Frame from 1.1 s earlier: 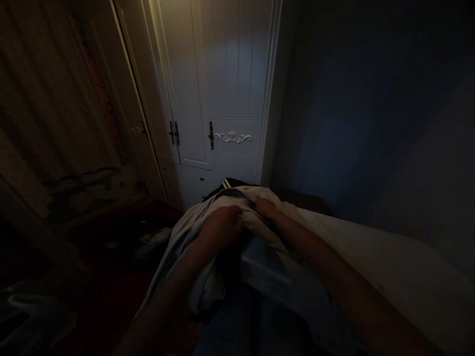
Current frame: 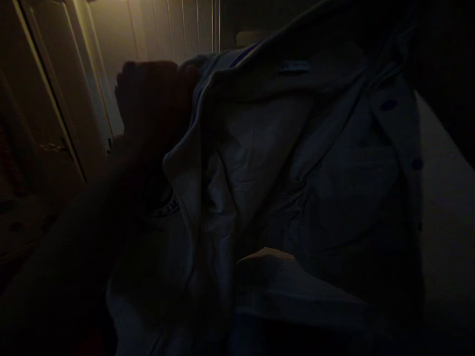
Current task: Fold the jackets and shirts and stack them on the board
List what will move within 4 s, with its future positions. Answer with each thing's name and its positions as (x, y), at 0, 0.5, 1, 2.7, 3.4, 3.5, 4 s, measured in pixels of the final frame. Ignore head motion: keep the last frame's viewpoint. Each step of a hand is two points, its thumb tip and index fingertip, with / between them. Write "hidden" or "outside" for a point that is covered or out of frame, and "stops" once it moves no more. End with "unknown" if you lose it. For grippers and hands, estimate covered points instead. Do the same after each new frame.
cream varsity jacket with purple emblem: (260, 173) (258, 230) (257, 270) (255, 297) (244, 307) (247, 310) (249, 311)

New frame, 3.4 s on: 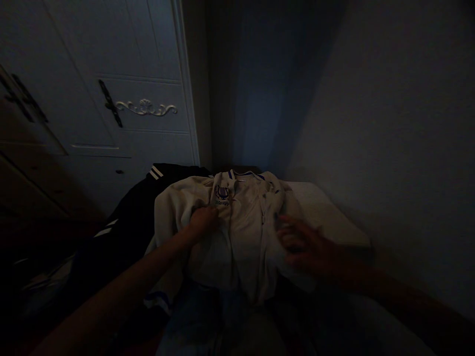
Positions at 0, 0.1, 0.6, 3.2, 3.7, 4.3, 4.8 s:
cream varsity jacket with purple emblem: (241, 232) (243, 234) (243, 236) (246, 235) (253, 233) (252, 230) (257, 230)
left hand: (215, 219)/(214, 219) (214, 219)/(212, 220) (233, 231)/(230, 226) unknown
right hand: (289, 253)/(279, 217) (282, 311)/(261, 250) (294, 281)/(283, 272) (277, 197)/(284, 187) (291, 196)/(292, 198) (322, 187)/(321, 194) (331, 203)/(340, 207)

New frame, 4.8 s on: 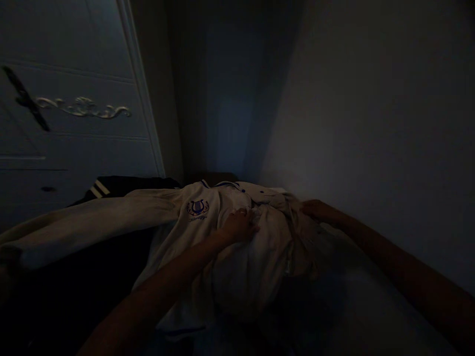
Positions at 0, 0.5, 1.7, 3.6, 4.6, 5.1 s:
cream varsity jacket with purple emblem: (230, 249) (225, 252) (216, 257) (215, 255) (222, 251) (222, 246)
left hand: (260, 228)/(254, 214) (242, 212)/(246, 217) (214, 229)/(211, 221) (204, 229)/(209, 214) unknown
right hand: (300, 212)/(308, 214) (283, 285)/(264, 249) (296, 257)/(281, 236) unknown

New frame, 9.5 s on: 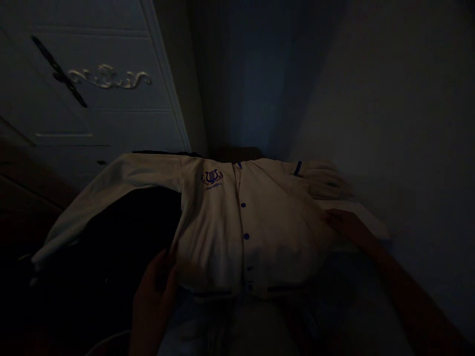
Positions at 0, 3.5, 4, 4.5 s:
cream varsity jacket with purple emblem: (243, 225) (249, 234) stops
right hand: (320, 215)/(319, 217) (273, 313)/(269, 303) unknown

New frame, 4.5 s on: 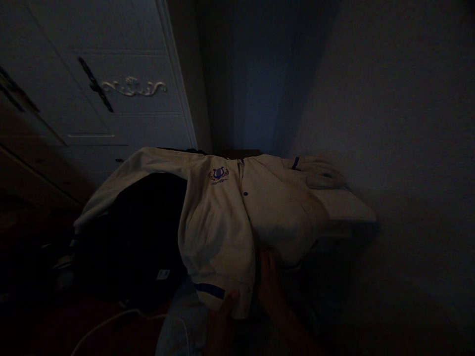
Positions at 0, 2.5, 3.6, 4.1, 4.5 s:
right hand: (258, 271)/(258, 248) (342, 254)/(346, 252) (283, 278)/(281, 264) (284, 286)/(282, 278) (285, 287)/(283, 277)

